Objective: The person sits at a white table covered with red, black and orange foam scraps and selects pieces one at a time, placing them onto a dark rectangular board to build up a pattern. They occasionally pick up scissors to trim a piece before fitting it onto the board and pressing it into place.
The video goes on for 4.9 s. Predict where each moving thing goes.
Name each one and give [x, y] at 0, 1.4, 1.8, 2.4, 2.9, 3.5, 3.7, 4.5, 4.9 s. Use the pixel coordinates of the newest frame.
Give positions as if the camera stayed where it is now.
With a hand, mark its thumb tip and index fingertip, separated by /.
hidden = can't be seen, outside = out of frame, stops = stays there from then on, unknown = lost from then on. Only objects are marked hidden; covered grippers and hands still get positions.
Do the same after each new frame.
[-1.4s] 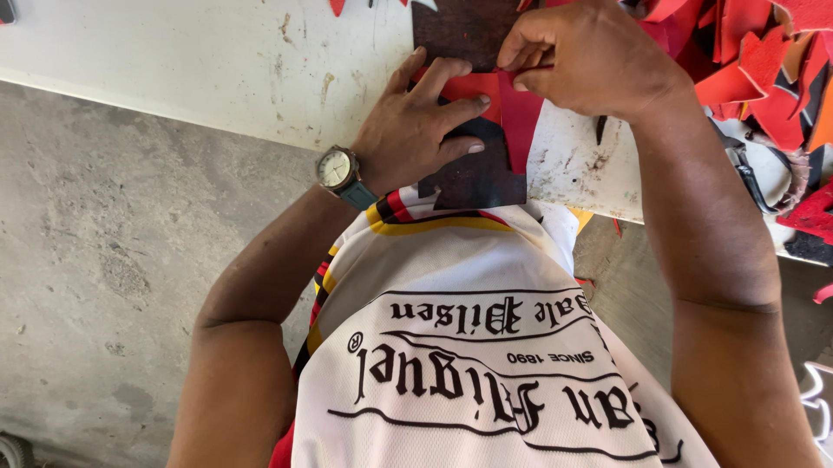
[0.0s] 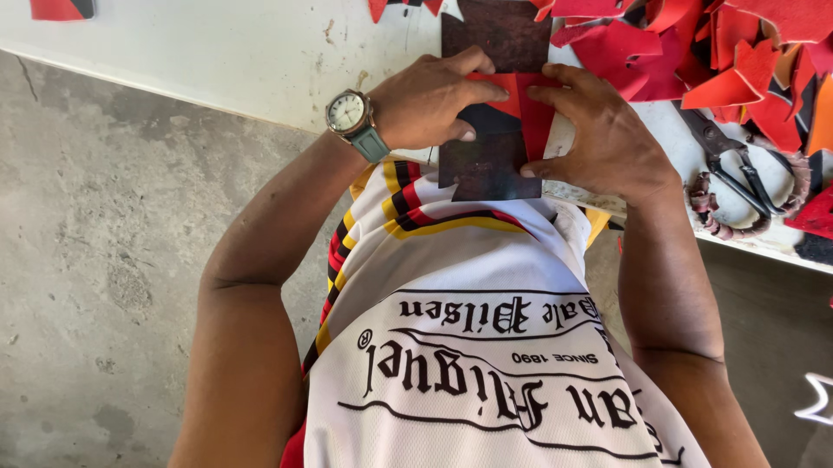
crimson foam piece: [536, 117] [538, 117] [539, 116] [537, 115] [536, 108] [534, 109] [535, 107] [541, 118] [527, 154]
scissors with wrapped handles: [724, 153] [724, 153] [724, 153] [724, 153] [724, 153] [724, 153] [724, 153] [724, 153] [722, 178]
left hand: [468, 136]/[503, 95] [471, 146]/[498, 116] [502, 123]/[495, 115] [473, 138]/[504, 125] [484, 140]/[504, 138] [478, 137]/[514, 130] [480, 135]/[512, 129] [508, 135]/[521, 125] [539, 124]/[533, 125]
right hand: [528, 176]/[533, 89] [557, 179]/[564, 78] [602, 168]/[616, 143] [552, 133]/[569, 106] [534, 127]/[554, 96] [537, 128]/[553, 108] [537, 129]/[550, 113] [603, 72]/[613, 63] [713, 207]/[743, 169]

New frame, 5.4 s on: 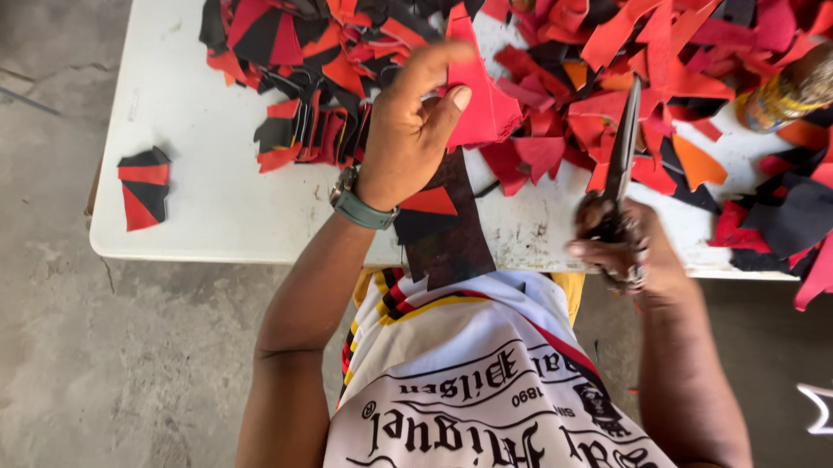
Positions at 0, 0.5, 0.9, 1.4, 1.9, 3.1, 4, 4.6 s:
crimson foam piece: [479, 97] [508, 64] [517, 83] [515, 88] [516, 91] [510, 131] [506, 157] [494, 201]
scissors with wrapped handles: [614, 202] [521, 186] [526, 183] [521, 184] [520, 179] [523, 194] [533, 211] [584, 201]
left hand: [470, 91]/[465, 47] [504, 77]/[508, 35] [513, 82]/[510, 43] [506, 92]/[499, 43] [513, 100]/[507, 58] [513, 142]/[517, 103] [492, 165]/[518, 151] [487, 204]/[497, 190]
right hand: [573, 251]/[594, 233] [495, 203]/[504, 197] [493, 200]/[508, 199] [498, 194]/[507, 203] [496, 193]/[504, 216] [504, 188]/[506, 208] [533, 232]/[541, 224] [594, 209]/[619, 207]

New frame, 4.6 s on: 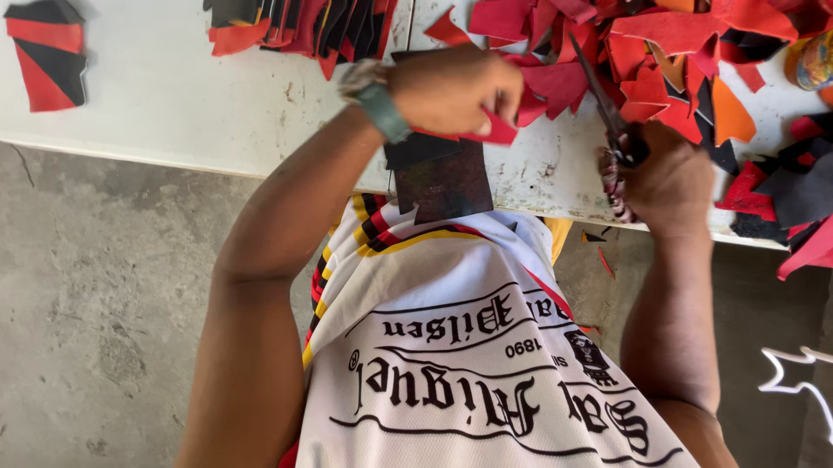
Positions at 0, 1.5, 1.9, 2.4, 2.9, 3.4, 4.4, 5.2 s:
crimson foam piece: [501, 126] [508, 96] [487, 145] [488, 143] [488, 143] [488, 143] [488, 143] [466, 113]
red and black diagonal foam patch: [419, 149] [426, 138] [434, 141] stops
scissors with wrapped handles: [618, 137] [593, 131] stops
left hand: [490, 129]/[504, 113] [425, 173]/[434, 135] [430, 172]/[439, 137] [419, 190]/[410, 89] [410, 185]/[399, 89] [413, 184]/[402, 102] [393, 120]/[382, 85] [432, 125]/[424, 110]
right hand: [600, 150]/[626, 151] [529, 73]/[518, 60] [498, 123]/[500, 112] [526, 146]/[534, 88] [489, 187]/[504, 95] [491, 195]/[509, 97] [502, 209]/[526, 112] [491, 133]/[477, 107]

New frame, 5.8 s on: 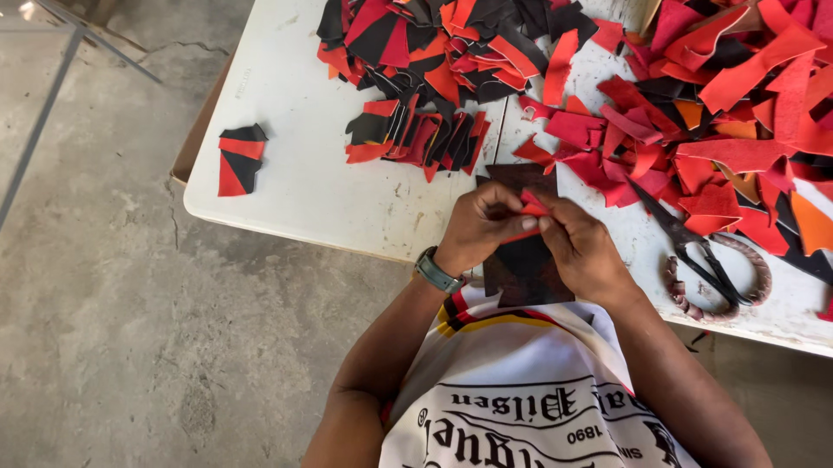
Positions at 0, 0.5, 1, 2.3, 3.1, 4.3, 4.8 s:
red and black diagonal foam patch: [523, 239] [362, 131] [354, 145] stops
scissors with wrapped handles: [687, 242] [687, 242] [698, 237] [727, 278] [633, 263] [627, 266] [638, 278]
black and red striped foam patch: hidden hidden hidden [518, 232] [577, 190] [590, 223] [592, 240]
left hand: [533, 221]/[522, 211] [363, 130]/[359, 110] [498, 58]/[524, 30] [508, 223]/[511, 210] [566, 197]/[585, 184] [588, 223]/[616, 205] [578, 248]/[590, 226]
right hand: [544, 218]/[535, 194] [560, 248]/[561, 216] [694, 291]/[713, 252] [693, 296]/[699, 321] [621, 281]/[607, 290] [598, 286]/[606, 289] [611, 288]/[617, 304]

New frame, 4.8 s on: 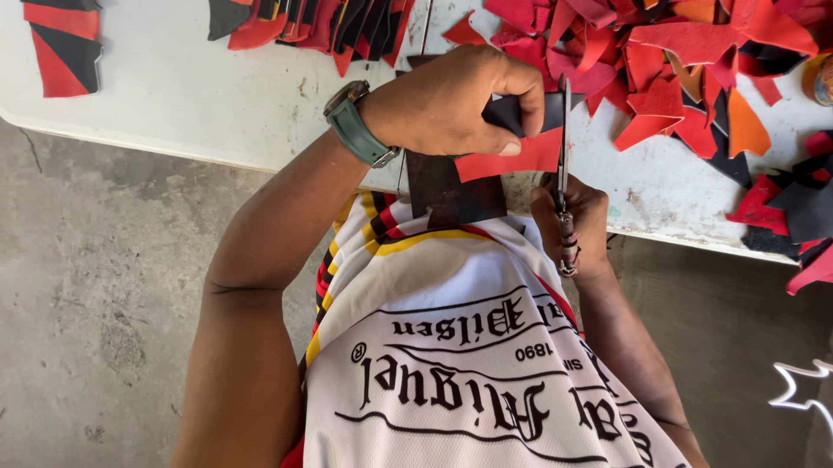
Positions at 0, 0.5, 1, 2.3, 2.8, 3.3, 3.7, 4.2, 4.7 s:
scissors with wrapped handles: [564, 182] [646, 165] [570, 184] [623, 157] [626, 150] [626, 150] [626, 150] [652, 152] [748, 153]
black and red striped foam patch: [521, 140] [459, 146] [522, 117] [446, 133] stops
left hand: [505, 150]/[519, 123] [469, 143]/[488, 108] [550, 109]/[551, 75] [473, 117]/[481, 89] [443, 167]/[416, 80] [432, 155]/[406, 83] [429, 156]/[397, 82] [401, 124]/[379, 87] [396, 121]/[381, 93]
right hand: [538, 193]/[542, 210] [635, 186]/[651, 196] [536, 209]/[544, 209] [616, 193]/[651, 178] [490, 224]/[517, 154] [489, 221]/[511, 163] [509, 219]/[534, 163] [663, 187]/[660, 163] [517, 50]/[518, 33]

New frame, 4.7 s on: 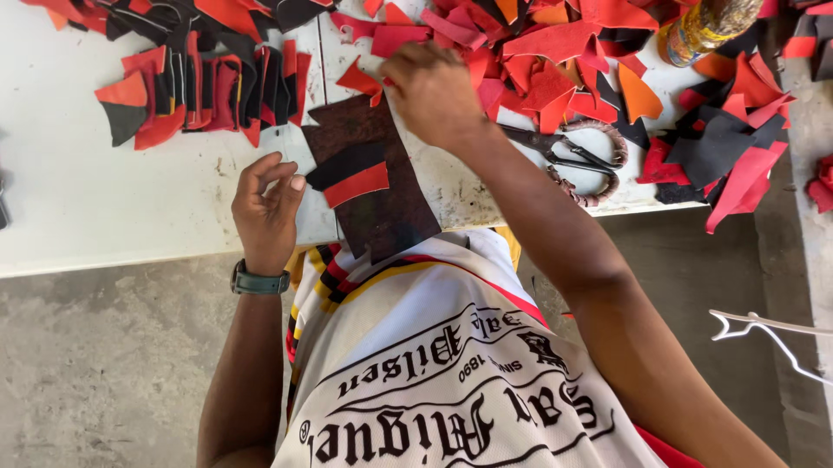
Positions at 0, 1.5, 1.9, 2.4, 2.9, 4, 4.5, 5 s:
pointed black foam piece: hidden hidden hidden outside [435, 148] [406, 155] stops
left hand: [299, 178]/[279, 156] [303, 179]/[287, 159] [305, 180]/[289, 159] [306, 178]/[290, 158] [313, 176]/[294, 154] [328, 203]/[286, 148] [204, 158]/[222, 141] [172, 153]/[219, 136]
right hand: [393, 88]/[388, 73] [620, 42]/[639, 45] [566, 78]/[593, 52] [626, 3]/outside [445, 144]/[422, 95] [438, 170]/[431, 116] [447, 184]/[456, 132] [457, 164]/[465, 126]

